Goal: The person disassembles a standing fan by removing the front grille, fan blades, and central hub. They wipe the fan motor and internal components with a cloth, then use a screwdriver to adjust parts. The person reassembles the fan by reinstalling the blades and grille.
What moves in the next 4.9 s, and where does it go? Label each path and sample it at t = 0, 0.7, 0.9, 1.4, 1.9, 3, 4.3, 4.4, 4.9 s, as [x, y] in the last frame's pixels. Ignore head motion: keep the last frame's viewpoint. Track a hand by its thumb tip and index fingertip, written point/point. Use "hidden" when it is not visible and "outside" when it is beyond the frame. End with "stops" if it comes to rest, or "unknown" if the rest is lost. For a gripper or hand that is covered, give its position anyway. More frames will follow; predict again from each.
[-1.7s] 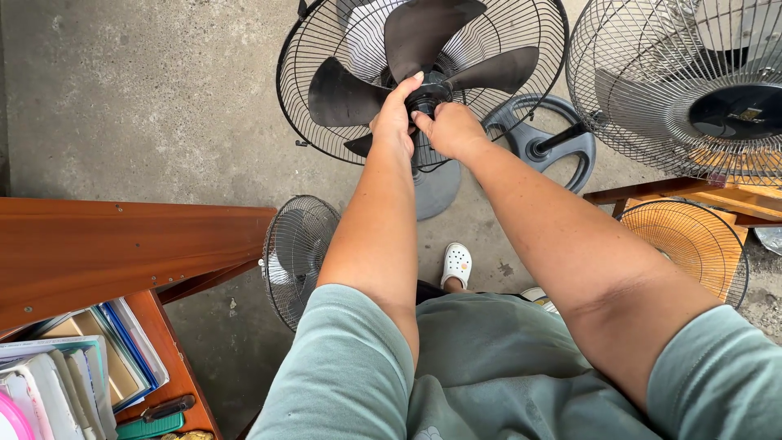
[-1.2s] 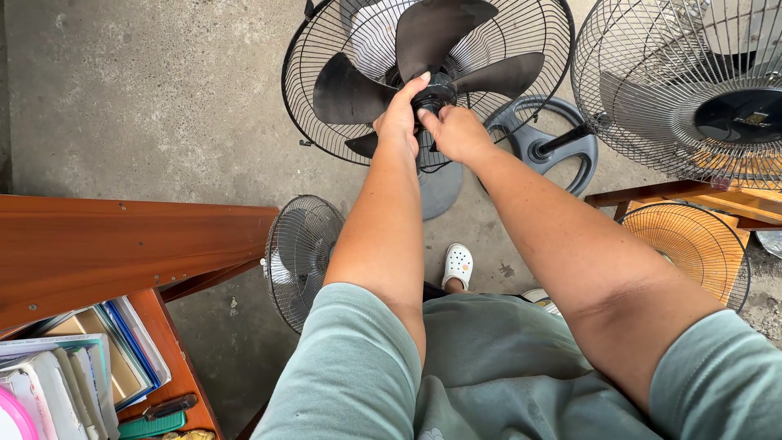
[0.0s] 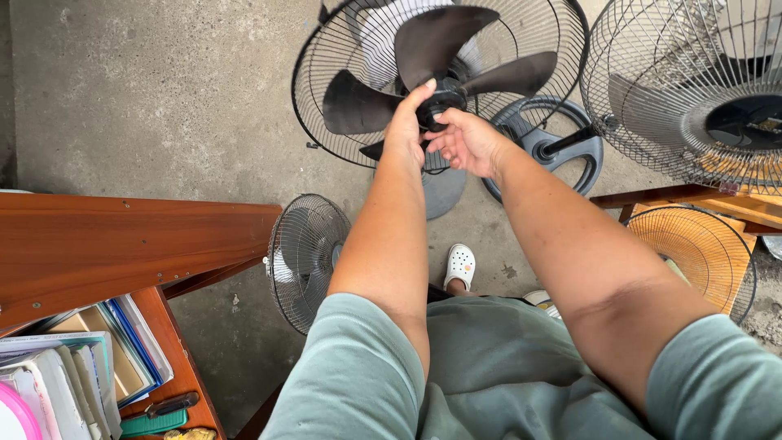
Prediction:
black standing fan with rear wire grille: [440, 76] [449, 99] [452, 101] [451, 108] [435, 79] [439, 43] [436, 37] stops
black plastic fan blade assembly: [442, 98] [450, 130] [453, 131] [450, 137] [434, 101] [439, 64] [435, 59] stops
black round blade cap nut: [435, 116] hidden hidden hidden [428, 119] [434, 83] [430, 80] stops
left hand: [430, 85]/[428, 102] [445, 118]/[423, 142] [447, 120]/[423, 148] [443, 131]/[428, 152] [420, 89]/[420, 113] [421, 43]/[425, 74] [418, 40]/[417, 70] stops
right hand: [439, 116]/[430, 136] [432, 153]/[447, 164] [435, 151]/[445, 164] [440, 161]/[441, 177] [435, 116]/[418, 140] [437, 81]/[420, 106] [443, 69]/[451, 88] stops

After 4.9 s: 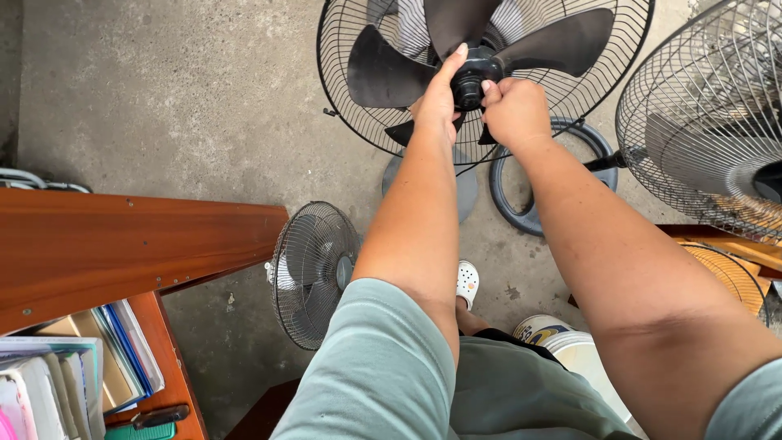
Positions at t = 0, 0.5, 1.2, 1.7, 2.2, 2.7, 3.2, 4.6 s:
black standing fan with rear wire grille: [481, 46] [482, 45] [481, 43] [479, 45] [479, 45] [476, 47] [493, 60] [471, 171]
black plastic fan blade assembly: [478, 68] [478, 67] [476, 64] [474, 65] [474, 67] [473, 68] [485, 82] [469, 194]
left hand: [464, 50]/[450, 81] [466, 49]/[446, 84] [464, 45]/[445, 76] [461, 45]/[443, 77] [459, 47]/[444, 80] [456, 48]/[450, 76] [472, 74]/[452, 100] [466, 202]/[445, 198]
right hand: [484, 83]/[486, 106] [475, 80]/[485, 111] [478, 75]/[477, 103] [478, 75]/[477, 104] [481, 80]/[475, 103] [481, 80]/[473, 105] [464, 120]/[486, 128] [447, 217]/[449, 225]

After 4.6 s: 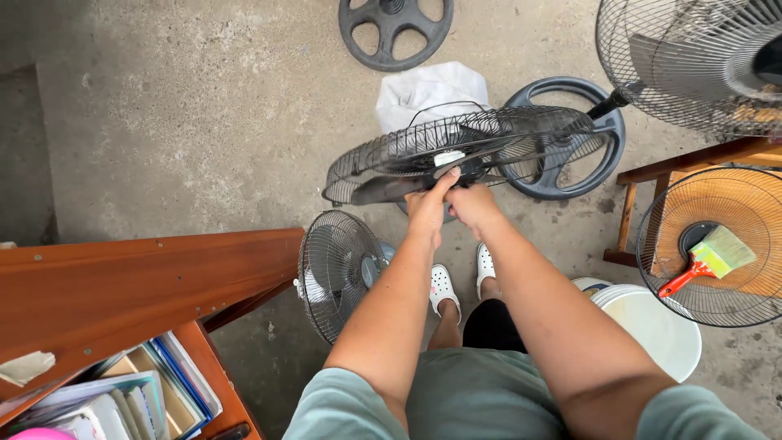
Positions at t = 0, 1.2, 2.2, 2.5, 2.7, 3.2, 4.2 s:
left hand: [455, 174]/[437, 178] [460, 175]/[449, 186] [438, 184]/[431, 178] [428, 189]/[421, 183] [427, 188]/[421, 181] [434, 190]/[428, 178] [421, 211]/[420, 186]
right hand: [444, 196]/[449, 204] [446, 200]/[454, 209] [455, 207]/[460, 207] [452, 211]/[465, 209] [453, 211]/[465, 206] [458, 211]/[460, 208] [458, 205]/[463, 201]

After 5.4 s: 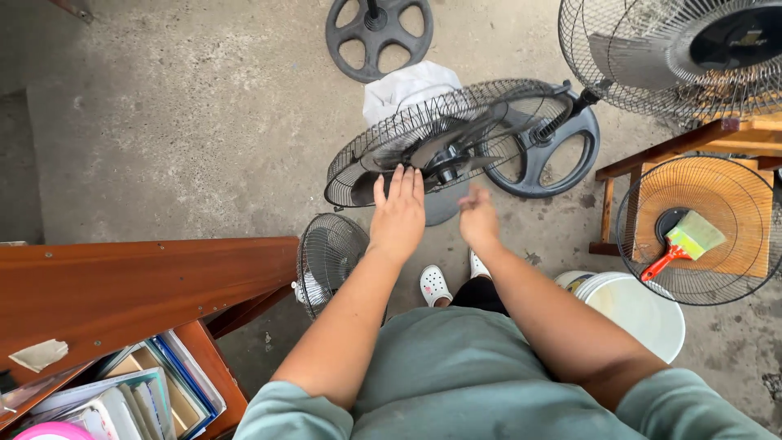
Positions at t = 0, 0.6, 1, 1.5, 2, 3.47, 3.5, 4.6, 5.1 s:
black plastic fan blade assembly: [445, 159] [442, 154] [442, 154] [442, 154] [442, 154] [428, 162] stops
left hand: [413, 205]/[414, 171] [435, 217]/[416, 195] [436, 199]/[428, 194] [449, 172]/[449, 175] [432, 203]/[426, 173] [355, 192]/[359, 179] stops
right hand: [464, 203]/[468, 189] [468, 211]/[464, 175] [464, 211]/[457, 175] [465, 197]/[464, 174] [445, 177]/[461, 171] [447, 177]/[452, 180] [449, 176]/[448, 183] [457, 172]/[447, 184] [454, 172]/[453, 182]

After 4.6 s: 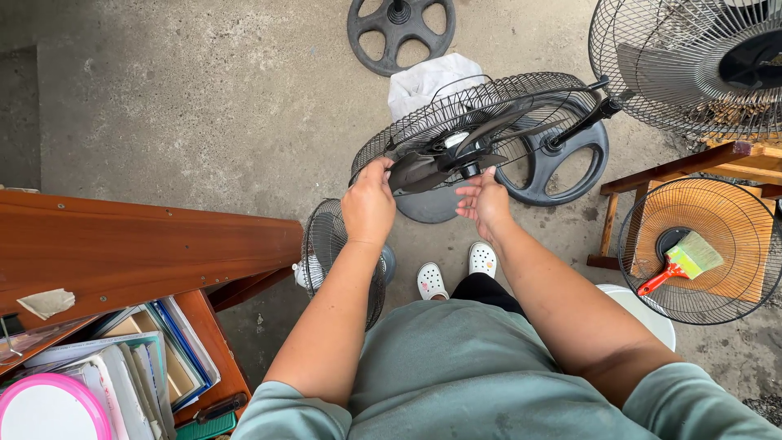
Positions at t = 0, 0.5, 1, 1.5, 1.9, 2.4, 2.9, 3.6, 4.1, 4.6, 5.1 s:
left hand: [384, 175]/[388, 165] [384, 174]/[387, 164] [384, 174]/[387, 165] [381, 175]/[384, 166] [382, 177]/[385, 167] [392, 178]/[386, 157] [449, 188]/[440, 147] [454, 172]/[445, 143] [453, 174]/[444, 145] [454, 178]/[442, 148] [462, 178]/[452, 172]
right hand: [482, 166]/[469, 178] [479, 166]/[475, 176] [479, 167]/[473, 175] [474, 163]/[471, 172] [480, 164]/[471, 177] [474, 163]/[478, 168] [471, 165]/[474, 171] [468, 170]/[477, 164] [488, 165]/[473, 177] stops

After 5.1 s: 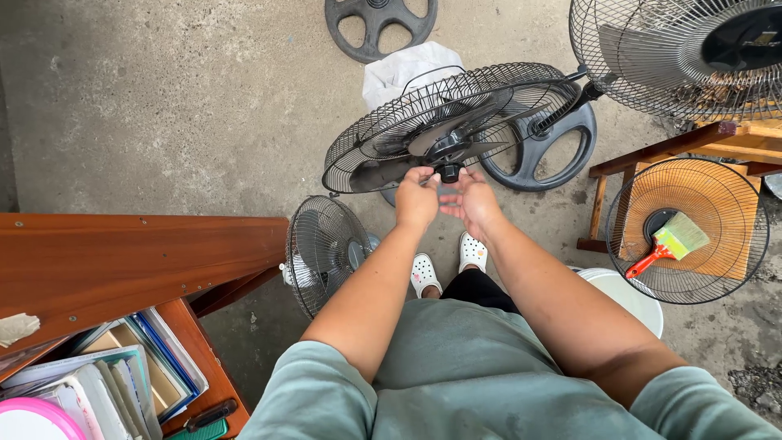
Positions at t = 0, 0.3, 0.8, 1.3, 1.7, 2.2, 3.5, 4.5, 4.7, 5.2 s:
black standing fan with rear wire grille: [447, 119] [447, 119] [449, 115] [444, 134] [446, 135] [434, 134] [443, 129] [463, 118] [476, 130] [472, 147]
black plastic fan blade assembly: [445, 145] [445, 145] [447, 143] [451, 152] [453, 159] [449, 164] [457, 157] [464, 145] [469, 156] [474, 171]
black round blade cap nut: [448, 172] [441, 181] [443, 179] [503, 93] [498, 83] [503, 86] [498, 78] [481, 67] [492, 82] hidden
left hand: [438, 177]/[429, 171] [437, 188]/[430, 181] [437, 170]/[432, 165] [509, 85]/[487, 78] [501, 75]/[477, 73] [504, 74]/[483, 71] [497, 66]/[479, 63] [471, 41]/[472, 36] [498, 60]/[482, 59] [521, 107]/[494, 94]
right hand: [463, 173]/[453, 174] [453, 177]/[448, 173] [462, 163]/[466, 136] [455, 169]/[465, 158] [453, 175]/[462, 165] [456, 174]/[464, 169] [452, 173]/[457, 157] [488, 149]/[479, 134] [495, 157]/[476, 143] [467, 199]/[486, 156]

